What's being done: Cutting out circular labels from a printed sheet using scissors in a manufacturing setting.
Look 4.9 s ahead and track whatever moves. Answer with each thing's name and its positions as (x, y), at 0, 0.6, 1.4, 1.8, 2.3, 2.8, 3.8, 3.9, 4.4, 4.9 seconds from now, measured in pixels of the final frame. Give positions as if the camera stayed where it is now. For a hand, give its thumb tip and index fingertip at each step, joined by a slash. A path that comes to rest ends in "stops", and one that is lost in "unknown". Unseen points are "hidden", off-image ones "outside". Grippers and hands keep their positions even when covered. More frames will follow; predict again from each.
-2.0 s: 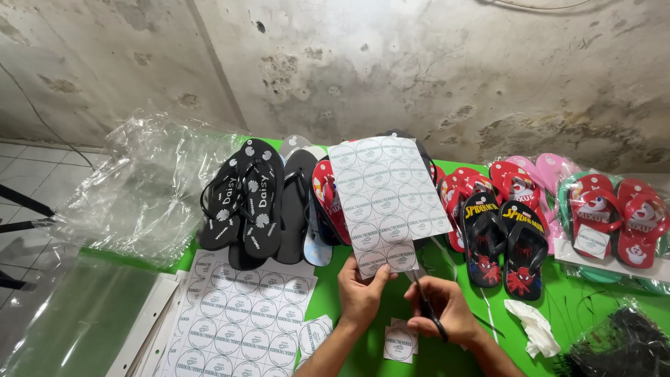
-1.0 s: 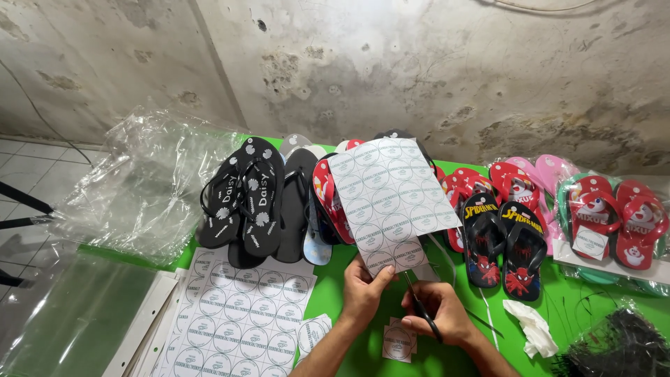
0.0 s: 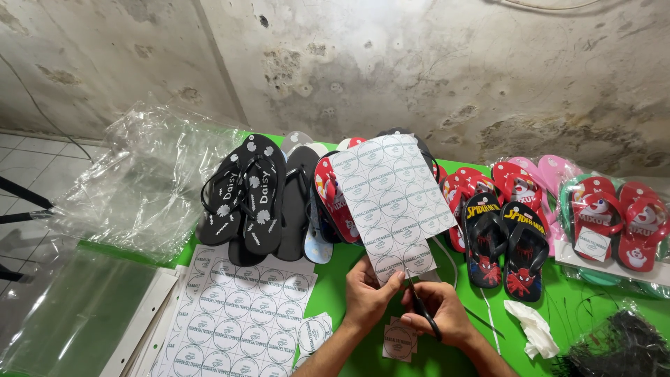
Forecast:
right hand: (400, 319)/(406, 306) (401, 320)/(406, 307) (400, 320)/(407, 308) (402, 320)/(408, 306) (401, 318)/(404, 304) (399, 318)/(403, 283) (399, 316)/(403, 276) stops

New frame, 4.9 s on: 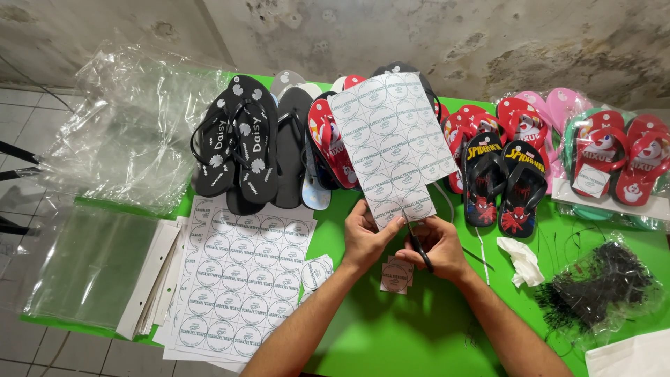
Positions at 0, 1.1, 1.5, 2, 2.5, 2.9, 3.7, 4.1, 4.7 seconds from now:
right hand: (398, 254)/(401, 218) (396, 255)/(405, 237) (397, 256)/(402, 233) (396, 255)/(405, 246) (396, 255)/(406, 244) (394, 255)/(405, 246) (395, 256)/(409, 247) stops

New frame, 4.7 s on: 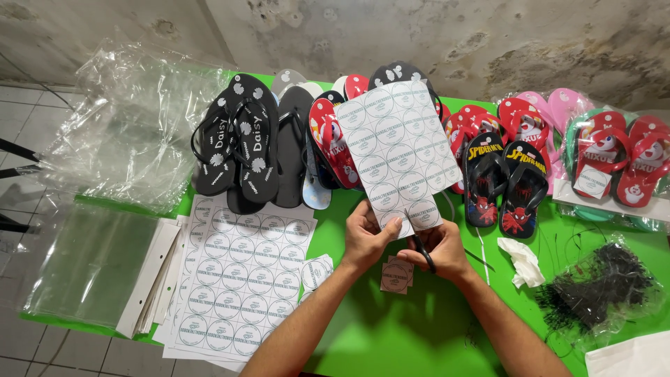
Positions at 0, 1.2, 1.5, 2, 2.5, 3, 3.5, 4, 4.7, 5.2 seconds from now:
white sheet of printed circular labels, partly cut: (398, 152) (398, 153) (398, 154) (399, 154) (393, 144) (386, 147) (387, 149) (413, 149) (407, 155) (384, 148)
black-handled scissors: (418, 241) (418, 241) (418, 241) (418, 242) (412, 258) (447, 215) (450, 214) (473, 211) (470, 212) (446, 224)
left hand: (400, 216)/(391, 204) (401, 218)/(392, 206) (400, 217)/(392, 206) (399, 218)/(391, 206) (372, 207)/(369, 202) (358, 202)/(354, 198) (363, 205)/(358, 198) (340, 205)/(364, 185) (404, 227)/(402, 222) (370, 203)/(377, 199)
right hand: (395, 254)/(410, 249) (396, 254)/(411, 250) (396, 251)/(411, 248) (395, 254)/(409, 250) (395, 280)/(390, 248) (425, 213)/(436, 197) (429, 214)/(438, 198) (452, 206)/(473, 191) (444, 206)/(468, 191) (417, 228)/(437, 200)

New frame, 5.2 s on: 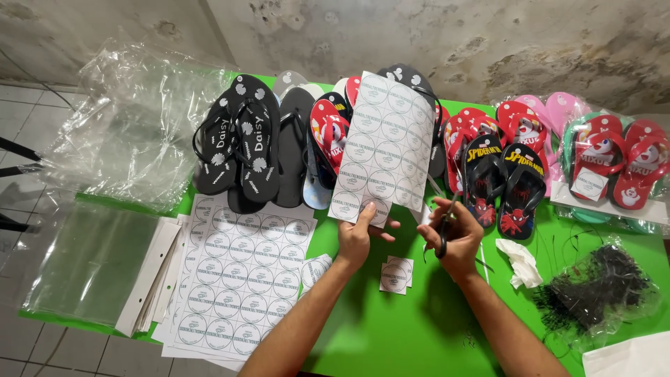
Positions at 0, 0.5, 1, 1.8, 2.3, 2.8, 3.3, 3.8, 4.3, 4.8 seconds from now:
white sheet of printed circular labels, partly cut: (385, 149) (386, 152) (400, 151) (421, 188) (412, 190) (411, 191) (403, 192) (434, 198) (436, 203) (439, 204)
black-handled scissors: (446, 224) (430, 243) (424, 243) (444, 256) (423, 244) (408, 249) (428, 252) (461, 278) (418, 239) (407, 244)
left hand: (371, 202)/(378, 199) (381, 218)/(379, 211) (381, 207)/(378, 215) (372, 202)/(371, 183) (377, 208)/(367, 201) (380, 209)/(376, 205) (387, 205)/(388, 203) (396, 212)/(398, 201) (397, 204)/(404, 210) (391, 210)/(389, 203)
right hand: (417, 228)/(437, 200) (402, 256)/(413, 218) (409, 266)/(408, 231) (462, 285)/(424, 255) (409, 269)/(407, 237) (395, 274)/(391, 247) (424, 278)/(407, 250) (490, 305)/(441, 296) (402, 258)/(398, 234) (392, 269)/(392, 251)

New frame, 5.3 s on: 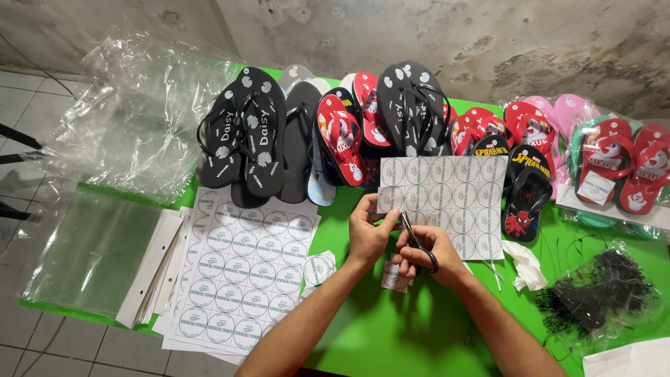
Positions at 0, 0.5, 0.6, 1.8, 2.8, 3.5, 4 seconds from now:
left hand: (396, 210)/(391, 200) (398, 213)/(388, 199) (399, 214)/(389, 198) (398, 216)/(391, 199) (397, 208)/(396, 216) stops

